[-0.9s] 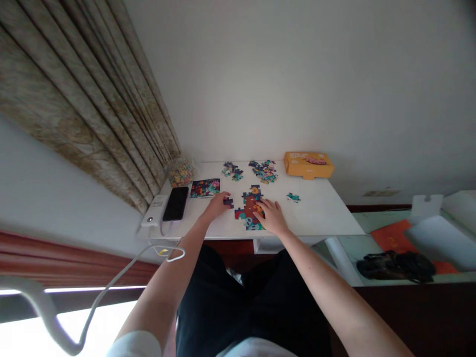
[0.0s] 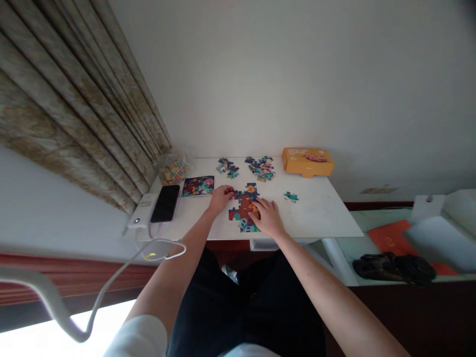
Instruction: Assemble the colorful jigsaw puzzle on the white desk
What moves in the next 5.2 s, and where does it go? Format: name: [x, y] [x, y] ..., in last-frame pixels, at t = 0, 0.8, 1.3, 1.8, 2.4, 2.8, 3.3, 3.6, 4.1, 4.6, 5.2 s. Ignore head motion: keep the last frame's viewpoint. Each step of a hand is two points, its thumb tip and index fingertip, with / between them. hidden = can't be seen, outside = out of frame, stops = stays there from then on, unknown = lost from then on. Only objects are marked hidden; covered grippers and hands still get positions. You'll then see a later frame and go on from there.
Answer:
left hand: [232, 193]/[233, 190] [238, 204]/[242, 198] [233, 214]/[235, 200] [229, 207]/[227, 198] stops
right hand: [250, 212]/[251, 203] [250, 212]/[250, 203] [253, 208]/[253, 204] [261, 177]/[265, 169] [253, 169]/[258, 161] [238, 168]/[247, 165] [244, 168]/[248, 164] [254, 167]/[257, 165] [253, 168]/[255, 161] unknown

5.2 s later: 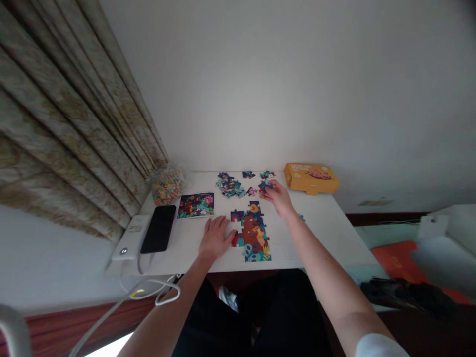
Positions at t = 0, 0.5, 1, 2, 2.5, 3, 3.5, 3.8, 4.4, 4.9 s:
blue and purple puzzle piece: [265, 187] [271, 218] [279, 222] [273, 223] [276, 223] [279, 220] [275, 224] [268, 224] stops
left hand: [232, 230]/[230, 222] [233, 232]/[232, 224] [267, 240]/[265, 229] stops
right hand: [263, 186]/[266, 184] [274, 218]/[276, 212] [280, 218]/[277, 216] [271, 223]/[264, 220] [273, 223]/[270, 218] [281, 223]/[280, 212] [275, 229]/[276, 220] [268, 223]/[271, 224] stops

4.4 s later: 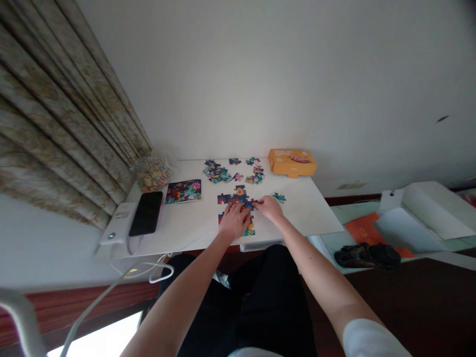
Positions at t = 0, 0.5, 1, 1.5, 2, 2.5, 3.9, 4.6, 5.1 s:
dark blue puzzle piece: hidden hidden [258, 171] [257, 172] [260, 181] [260, 195] [251, 196] stops
left hand: [248, 217]/[250, 209] [249, 217]/[250, 210] [231, 214]/[233, 207] [231, 215]/[230, 208] [231, 217]/[232, 209] [253, 212]/[252, 203] [252, 212]/[251, 202] [239, 210]/[242, 209] [224, 217]/[225, 210]
right hand: [252, 204]/[257, 207] [254, 204]/[258, 204] [258, 195]/[260, 195] [257, 173]/[255, 167] [258, 182]/[260, 178] [260, 193]/[263, 192] [252, 196]/[250, 193] [254, 205]/[249, 200] [257, 187]/[256, 181]

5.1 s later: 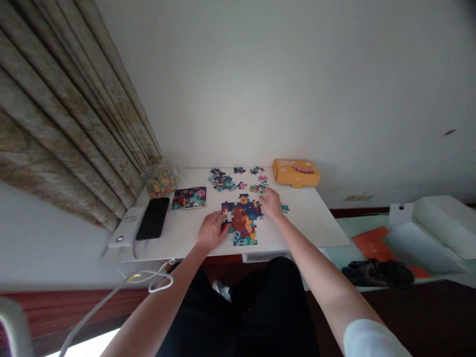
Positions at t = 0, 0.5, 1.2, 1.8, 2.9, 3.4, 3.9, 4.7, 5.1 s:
teal and pink puzzle piece: [263, 185] [262, 188] [267, 234] [262, 236] stops
teal puzzle piece: [285, 208] [285, 208] [285, 208] [285, 208] [285, 208] [286, 211] [273, 219] [260, 221] [258, 223]
left hand: [228, 224]/[228, 218] [227, 225]/[228, 218] [245, 241]/[249, 237] [252, 247]/[258, 237] [251, 244]/[257, 238] [242, 229]/[245, 223] [253, 236]/[255, 227] stops
right hand: [261, 196]/[260, 190] [258, 192]/[259, 185] [267, 232]/[268, 229] [262, 233]/[266, 234] [282, 213]/[283, 210] [284, 213]/[286, 207] [274, 221]/[276, 217] [261, 219]/[258, 218] [260, 226]/[255, 221]

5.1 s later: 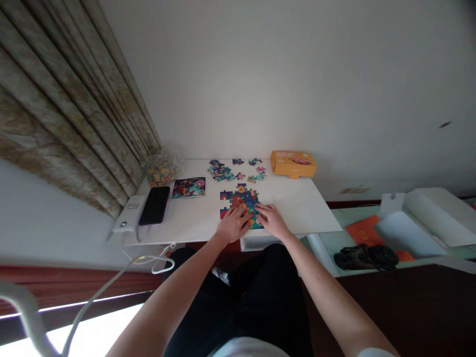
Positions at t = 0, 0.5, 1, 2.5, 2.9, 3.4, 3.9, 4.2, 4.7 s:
left hand: [250, 223]/[254, 216] [251, 223]/[254, 215] [251, 223]/[254, 213] [258, 219]/[262, 210] [247, 219]/[251, 212] [229, 217]/[229, 207] [225, 212]/[224, 203] stops
right hand: [257, 214]/[252, 209] [258, 217]/[251, 208] [255, 217]/[250, 209] [262, 212]/[257, 206] [261, 212]/[256, 206] [260, 203]/[258, 204] [236, 165]/[239, 162] [213, 174]/[215, 166] [238, 171]/[237, 169]

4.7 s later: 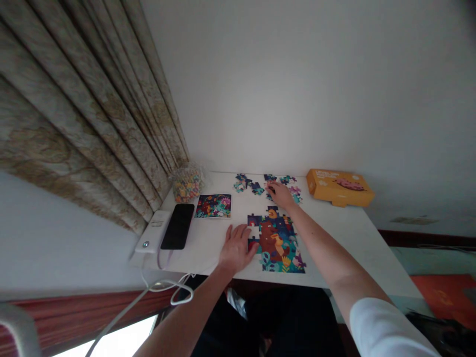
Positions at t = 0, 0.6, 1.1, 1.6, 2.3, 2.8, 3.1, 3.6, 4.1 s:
navy patterned puzzle piece: [270, 178] [270, 178] [270, 178] [270, 178] [270, 178] [270, 178] [270, 178] [274, 178] [280, 185]
left hand: [255, 243]/[253, 232] [251, 211]/[251, 203] [248, 195]/[250, 188] [252, 194]/[249, 185] [270, 191]/[267, 183] [281, 182]/[278, 178] [273, 180]/[267, 179] [277, 181]/[272, 172] [283, 184]/[282, 182]
right hand: [268, 189]/[267, 186] [289, 219]/[291, 211] stops

